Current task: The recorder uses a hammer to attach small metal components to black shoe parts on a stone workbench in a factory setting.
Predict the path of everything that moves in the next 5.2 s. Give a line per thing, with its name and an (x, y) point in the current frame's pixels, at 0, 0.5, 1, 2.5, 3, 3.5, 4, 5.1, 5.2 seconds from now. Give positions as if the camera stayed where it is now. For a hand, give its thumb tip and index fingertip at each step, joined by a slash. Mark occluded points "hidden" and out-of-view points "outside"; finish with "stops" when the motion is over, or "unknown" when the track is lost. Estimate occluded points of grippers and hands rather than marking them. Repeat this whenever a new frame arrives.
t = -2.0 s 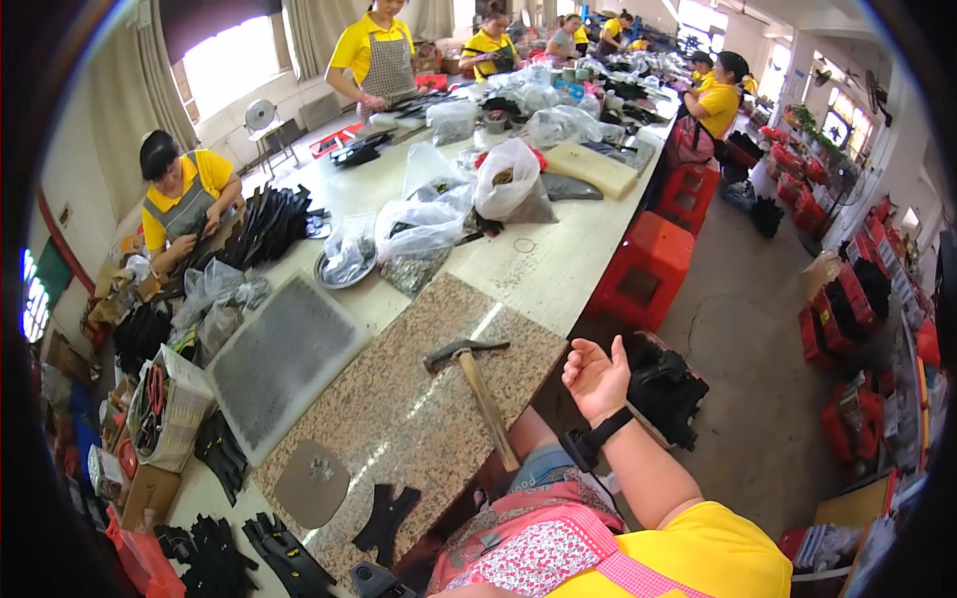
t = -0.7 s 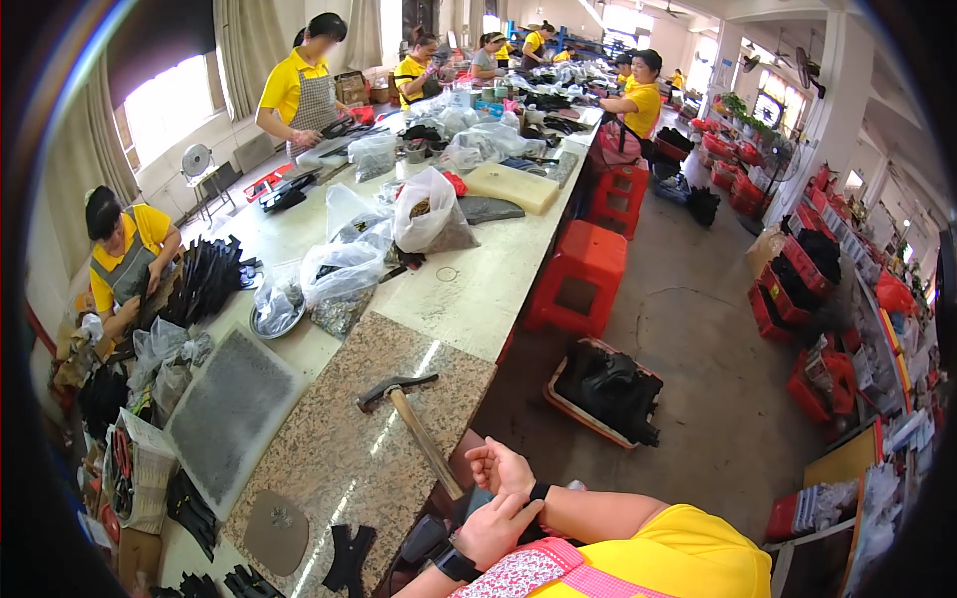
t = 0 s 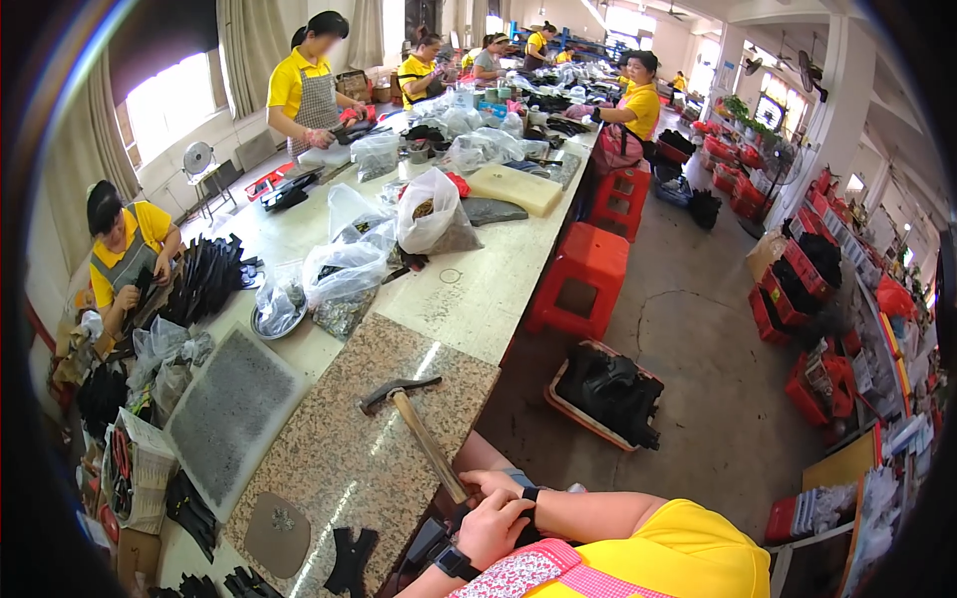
wooden-handled claw hammer: (416, 425) (416, 425) (416, 425) (416, 425) (416, 425) (416, 425) (416, 422) (385, 534) (387, 533)
left hand: (528, 521)/(534, 503) (459, 551)/(460, 541) (402, 589)/(401, 579) (395, 563)/(351, 547) (394, 558)/(350, 543) (395, 560)/(350, 544) (400, 562)/(353, 542) (394, 578)/(354, 553) (392, 579)/(353, 554)
right hand: (458, 472)/(454, 487) (514, 527)/(494, 534) outside (480, 525)/(468, 514) (481, 525)/(467, 514) (496, 513)/(485, 505) (476, 450)/(463, 480) (472, 523)/(431, 506) (472, 525)/(430, 508)

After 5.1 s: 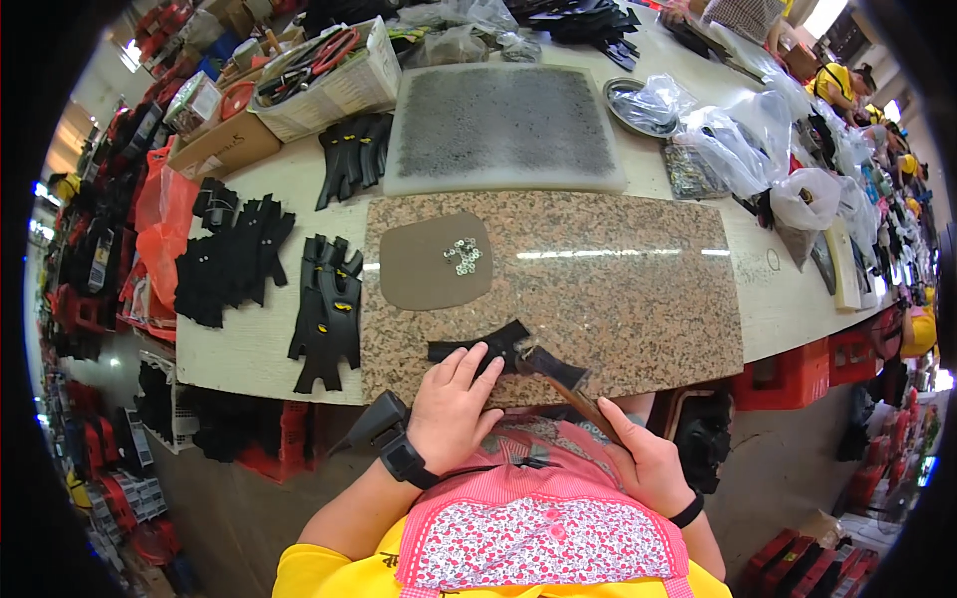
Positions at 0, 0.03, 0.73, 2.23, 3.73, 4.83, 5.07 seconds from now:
wooden-handled claw hammer: (568, 390) (571, 391) (564, 384) (567, 387) (589, 340) (645, 321) (637, 332)
black X-shaped shoe part: (481, 351) (481, 351) (474, 360) (484, 350) (500, 355) (279, 282) (279, 282)
black X-shaped shoe part: hidden hidden hidden hidden (336, 322) (333, 296) (332, 296)
left hand: (492, 410)/(496, 357) (493, 410)/(494, 357) (449, 251)/(447, 250) (486, 359)/(494, 348) (494, 381)/(494, 351) (349, 322)/(316, 301) (342, 318)/(318, 303)
right hand: (614, 451)/(612, 405) (612, 452)/(609, 405) (606, 437)/(604, 398) (604, 438)/(600, 398) (615, 394)/(608, 355) (640, 390)/(658, 344) (637, 398)/(654, 353)

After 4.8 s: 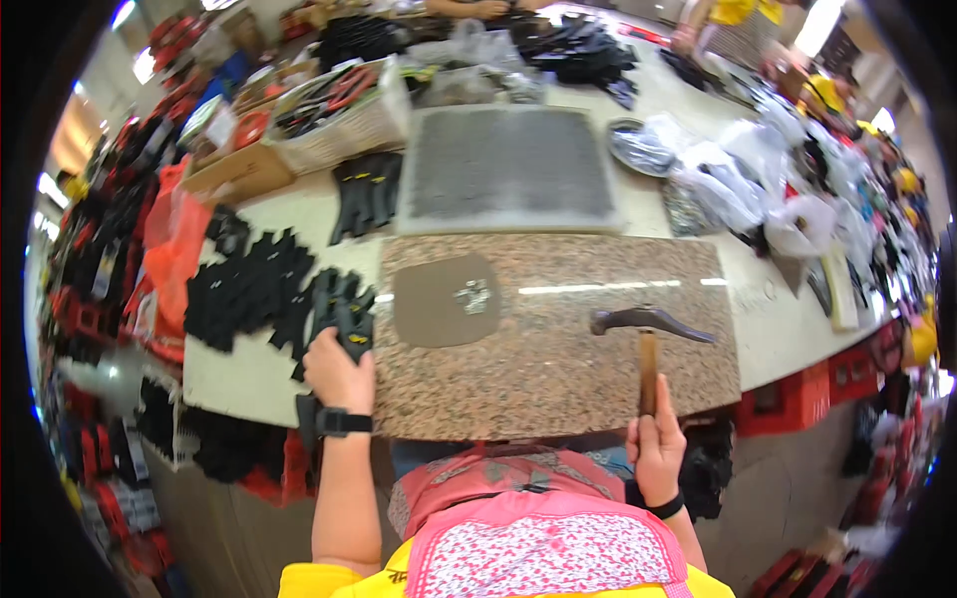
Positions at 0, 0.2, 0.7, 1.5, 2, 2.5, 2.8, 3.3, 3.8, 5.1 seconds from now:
wooden-handled claw hammer: (648, 356) (642, 366) (655, 385) (587, 421) (583, 420) (582, 420) (581, 421) (581, 424) (587, 419) (580, 411)
black X-shaped shoe part: (348, 329) (348, 329) (498, 384) (503, 388) (503, 388) (503, 388) (511, 380) (507, 379) (508, 381) (501, 394)
left hand: (363, 354)/(332, 333) (356, 350)/(334, 334) (491, 394)/(503, 379) (455, 331)/(453, 295) (466, 284)/(466, 283) (467, 281)/(463, 280) (498, 384)/(503, 380) (504, 396)/(517, 385) (495, 407)/(513, 383) (465, 294)/(466, 288)
right hand: (643, 421)/(660, 378) (640, 429)/(656, 386) (641, 443)/(648, 413) (610, 457)/(605, 421) (602, 459)/(604, 418) (603, 458)/(606, 417) (600, 461)/(605, 417) (602, 462)/(606, 417) (615, 455)/(609, 416) (598, 453)/(598, 412)

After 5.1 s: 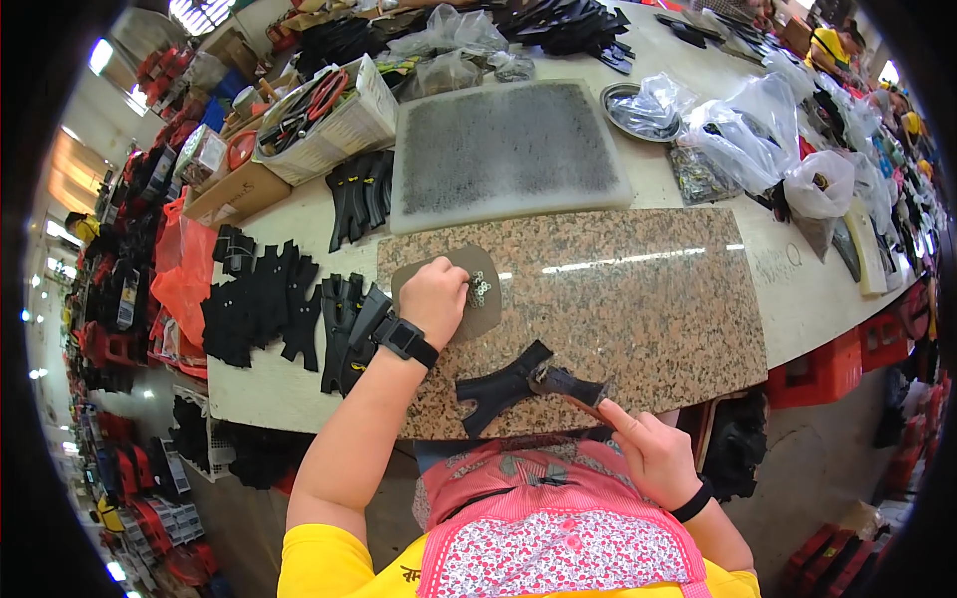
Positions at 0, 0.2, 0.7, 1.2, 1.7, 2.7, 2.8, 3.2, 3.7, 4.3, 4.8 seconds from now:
wooden-handled claw hammer: (588, 401) (589, 400) (587, 402) (588, 401) (591, 400) (640, 347) (645, 339) (656, 342) (641, 356) (595, 384) (574, 396)
black X-shaped shoe part: (504, 389) (504, 389) (511, 376) (513, 370) (511, 378) (333, 306) (278, 285) (296, 301) (304, 321) stops
black X-shaped shoe part: (356, 372) (356, 372) (356, 372) (356, 372) (356, 372) (356, 372) (356, 372) (356, 372) (345, 345) (501, 379) (488, 376)
left hand: (464, 285)/(464, 279) (468, 283)/(465, 283) (509, 370)/(512, 367) (508, 397)/(519, 374) (506, 404)/(507, 377) (354, 333)/(333, 317) (301, 310)/(277, 288) (312, 324)/(286, 307) (372, 377)/(352, 364) (510, 395)/(516, 373) (500, 412)/(514, 377)
right hand: (610, 444)/(606, 402) (610, 445)/(606, 402) (606, 450)/(606, 403) (607, 451)/(606, 403) (620, 446)/(610, 403) (659, 400)/(656, 359) (662, 396)/(661, 353) (669, 396)/(676, 350) (651, 406)/(658, 362) (630, 431)/(625, 391) (616, 442)/(604, 400)

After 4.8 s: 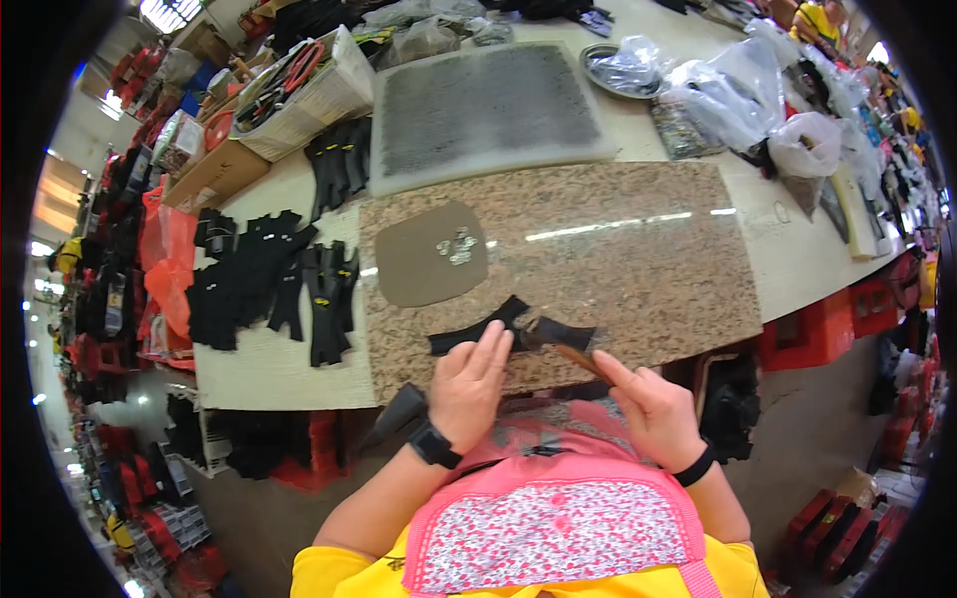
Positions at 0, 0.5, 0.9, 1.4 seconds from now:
left hand: (496, 373)/(509, 334) (432, 262)/(430, 239) (443, 248)/(441, 244) (448, 255)/(444, 251)

